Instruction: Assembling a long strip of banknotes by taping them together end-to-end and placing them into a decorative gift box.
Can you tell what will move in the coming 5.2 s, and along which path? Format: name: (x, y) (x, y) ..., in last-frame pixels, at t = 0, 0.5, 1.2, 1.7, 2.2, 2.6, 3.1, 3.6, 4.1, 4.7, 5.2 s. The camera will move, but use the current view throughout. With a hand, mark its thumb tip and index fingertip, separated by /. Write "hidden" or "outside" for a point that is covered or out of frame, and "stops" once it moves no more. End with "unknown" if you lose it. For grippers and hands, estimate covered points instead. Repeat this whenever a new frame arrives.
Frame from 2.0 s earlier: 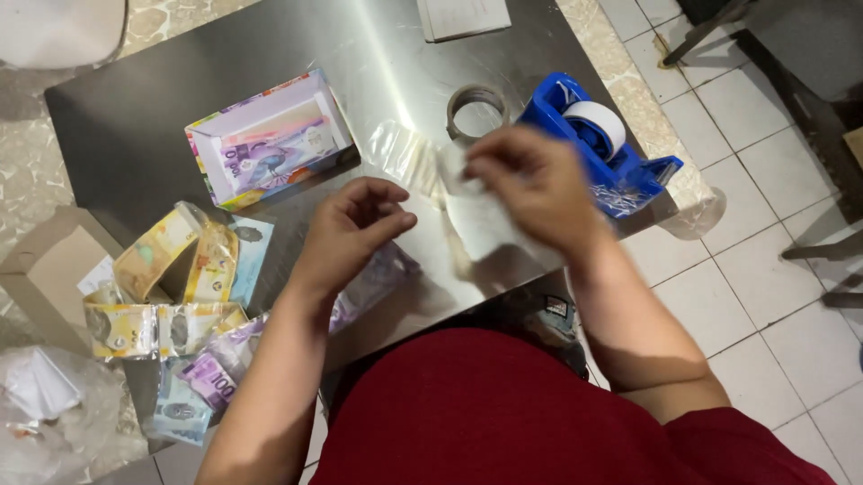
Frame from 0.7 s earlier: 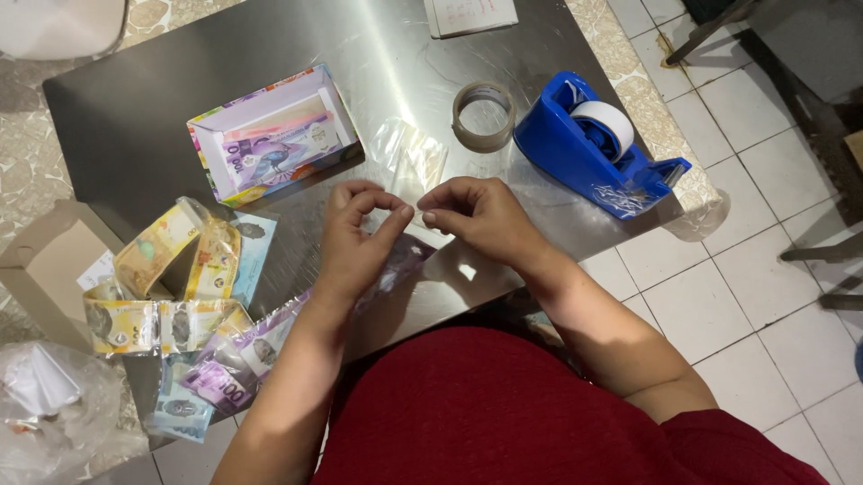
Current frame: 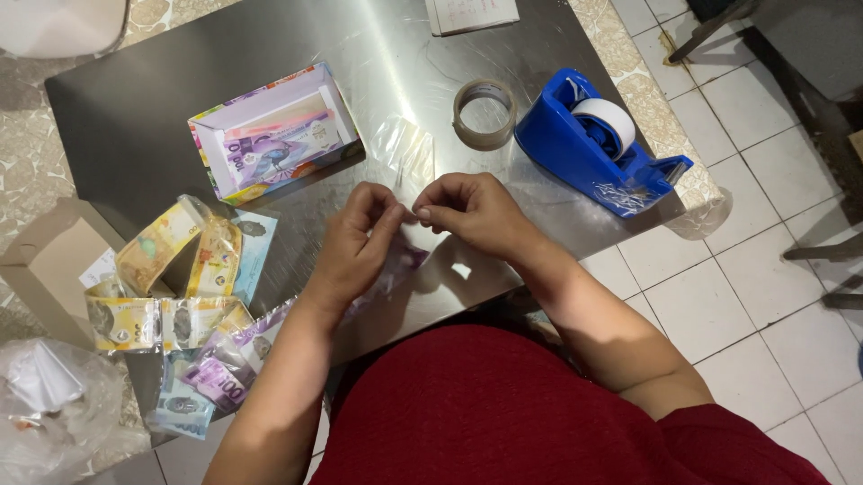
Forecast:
strip of banknotes in plastic sleeves: (229, 339) (216, 321) (203, 314) (213, 312) (200, 308) stops
left hand: (397, 205)/(396, 209) (359, 276)/(366, 270) (405, 183)/(396, 134) (409, 182)/(410, 176) (421, 177)/(425, 161) (412, 166)/(413, 163) (414, 168)/(415, 162) (420, 174)/(420, 157) (412, 176)/(412, 175) (418, 187)/(404, 182) (413, 178)/(407, 168)
right hand: (415, 213)/(414, 208) (435, 192)/(432, 185) (424, 185)/(423, 182) (428, 178)/(425, 176) (430, 177)/(427, 173) (432, 174)/(427, 168) (438, 175)/(434, 171) (439, 175)/(434, 172) (442, 179)/(435, 183) (440, 185)/(444, 196) (439, 181)/(440, 178)

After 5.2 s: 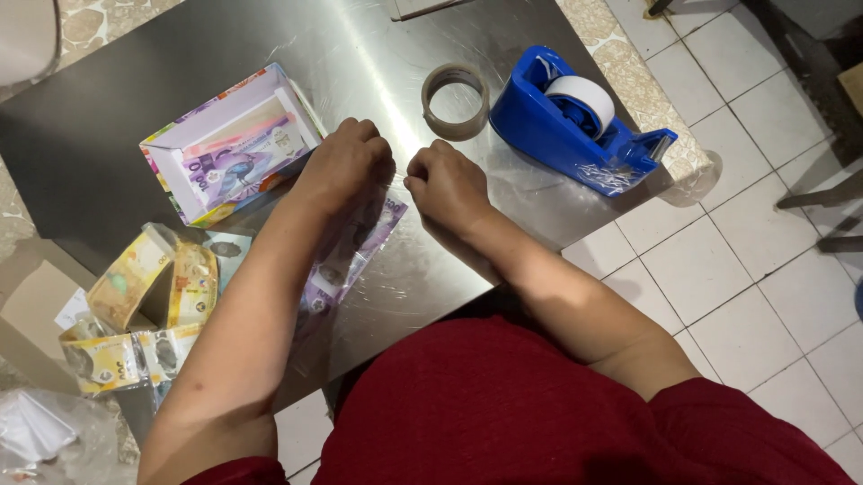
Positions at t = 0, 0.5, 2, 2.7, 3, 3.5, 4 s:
strip of banknotes in plastic sleeves: (175, 342) (176, 343) (208, 350) (217, 347) (222, 352) (224, 349) (216, 349)
left hand: (387, 176)/(379, 166) (385, 173)/(382, 162) (411, 212)/(395, 175) (422, 235)/(407, 187) stops
right hand: (412, 178)/(413, 175) (414, 182)/(412, 180) (416, 197)/(409, 192) (566, 141)/(549, 124) (630, 123)/(644, 132) (656, 115)/(680, 123) (667, 155)/(678, 163)

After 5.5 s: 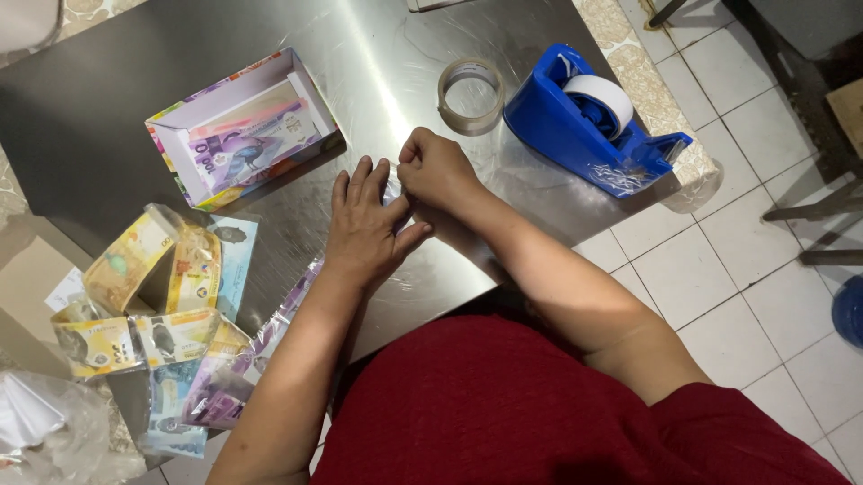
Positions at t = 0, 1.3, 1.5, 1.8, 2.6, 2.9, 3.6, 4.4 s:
left hand: (434, 226)/(411, 208) (433, 226)/(407, 208) (420, 221)/(394, 203) (417, 221)/(393, 192) (430, 216)/(400, 174) (428, 216)/(401, 169) (370, 183)/(376, 170) (397, 213)/(400, 213)
right hand: (403, 168)/(404, 163) (402, 169)/(408, 169) (401, 167)/(407, 167) (399, 168)/(408, 168) (422, 177)/(429, 171) (423, 184)/(427, 187) (384, 228)/(389, 217) (487, 119)/(484, 118)

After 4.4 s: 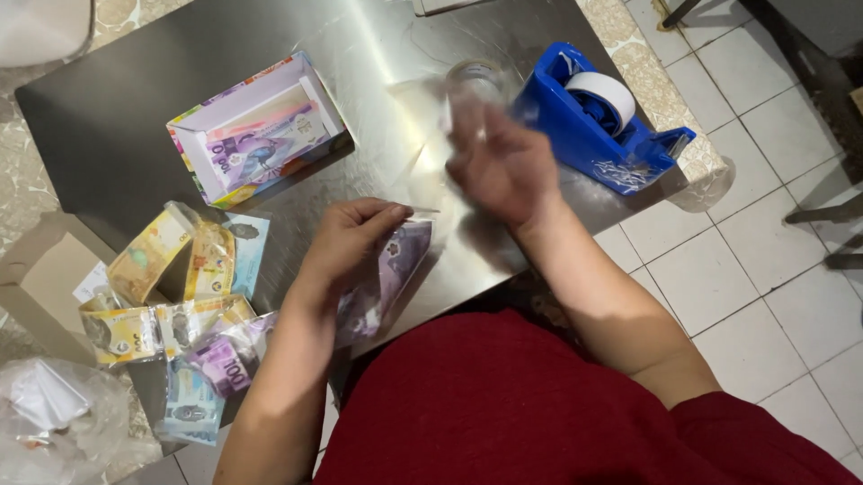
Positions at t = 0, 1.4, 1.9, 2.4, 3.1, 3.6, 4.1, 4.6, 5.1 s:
strip of banknotes in plastic sleeves: (227, 330) (265, 311) (270, 308) (275, 308) (275, 308) (270, 308) stops
clear plastic sleeve: (438, 115) (422, 140) (410, 146) (423, 145) stops
left hand: (402, 209)/(405, 209) (435, 254)/(436, 229) (433, 253)/(437, 221) (429, 257)/(439, 221) (427, 258)/(434, 220) (426, 255)/(434, 219) stops
right hand: (487, 115)/(484, 114) (445, 197)/(438, 165) (454, 181)/(462, 147) (647, 117)/(661, 131) (684, 153)/(696, 167) (686, 156)/(703, 161) (559, 222)/(554, 209) (434, 207)/(430, 190) (434, 208)/(432, 192)

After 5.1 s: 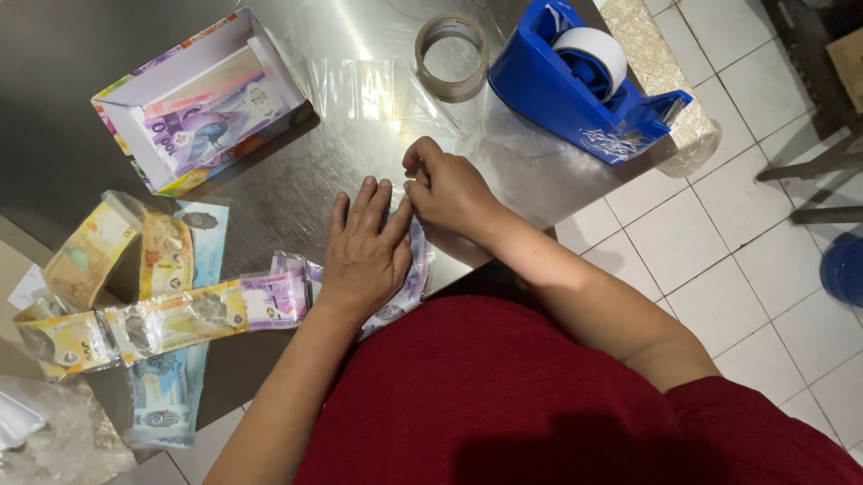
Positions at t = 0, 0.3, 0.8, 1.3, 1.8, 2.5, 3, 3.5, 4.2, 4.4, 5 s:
strip of banknotes in plastic sleeves: (232, 306) (232, 306) (231, 304) (232, 312) (220, 317) (108, 340) (50, 299) (65, 371) (9, 309) outside (137, 343)
clear plastic sleeve: (391, 110) (391, 110) (391, 110) (390, 115) (367, 122) (331, 188) (333, 175) (297, 231) (289, 208) (275, 241) (339, 250)
left hand: (406, 233)/(413, 199) (408, 232)/(398, 190) (412, 229)/(400, 184) (413, 235)/(391, 185) (416, 233)/(370, 192) (207, 237)/(208, 206) (140, 246)/(140, 223) (179, 269)/(192, 225) (76, 298)/(89, 247) (72, 301)/(94, 246) outside
right hand: (412, 186)/(409, 168) (414, 184)/(409, 169) (413, 185)/(422, 174) (435, 180)/(428, 160) (389, 193)/(399, 186) (385, 182)/(392, 188) (377, 179)/(379, 107) (298, 290)/(241, 206) (354, 182)/(334, 179) (344, 287)/(272, 203) (378, 291)/(379, 278)

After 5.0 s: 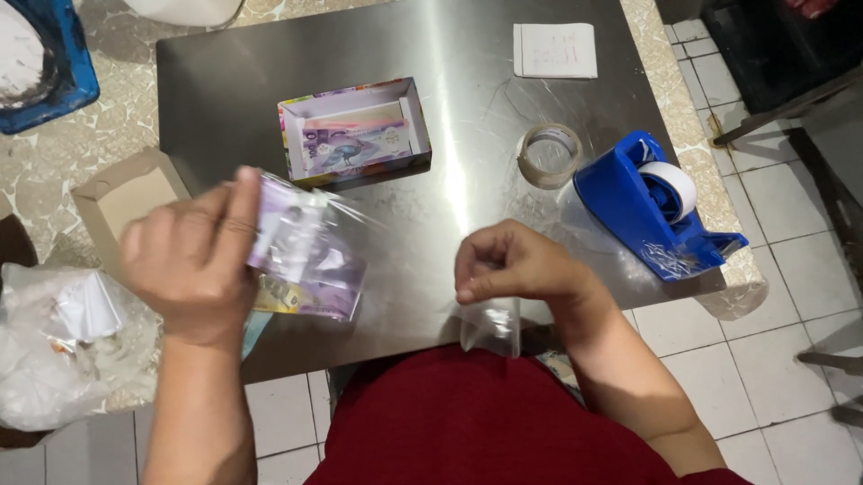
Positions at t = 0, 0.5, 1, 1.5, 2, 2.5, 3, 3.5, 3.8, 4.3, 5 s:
strip of banknotes in plastic sleeves: (290, 269) (217, 265) (224, 275) (228, 289) (219, 295) (216, 288) (214, 295) (218, 295) (229, 286) (241, 284) (242, 284)
clear plastic sleeve: (431, 263) (402, 237) (370, 235) (373, 245) (386, 234) (357, 268) (350, 275) (344, 273) (350, 271) (347, 278) (343, 277)
purple 100-peso banknote: (356, 143) (356, 143) (356, 143) (356, 143) (356, 143) (356, 143) (353, 141) (408, 108) (498, 128) (506, 151) (505, 157)
left hand: (238, 184)/(251, 171) (57, 209)/(42, 197) (12, 269)/outside (137, 321)/(80, 264) (405, 217)/(408, 206) (449, 256)/(458, 248) (459, 252)/(469, 244) (434, 233)/(442, 229) (432, 222)/(436, 214) (452, 233)/(444, 220) (444, 230)/(445, 219)
right hand: (461, 301)/(462, 292) (502, 239)/(518, 237) (478, 207)/(488, 208) (443, 210)/(449, 208) (393, 166)/(396, 158) (378, 144)/(377, 124) (394, 125)/(392, 124) (435, 127)/(439, 124) (492, 178)/(506, 173) (497, 194)/(510, 188) (493, 198)/(502, 192)

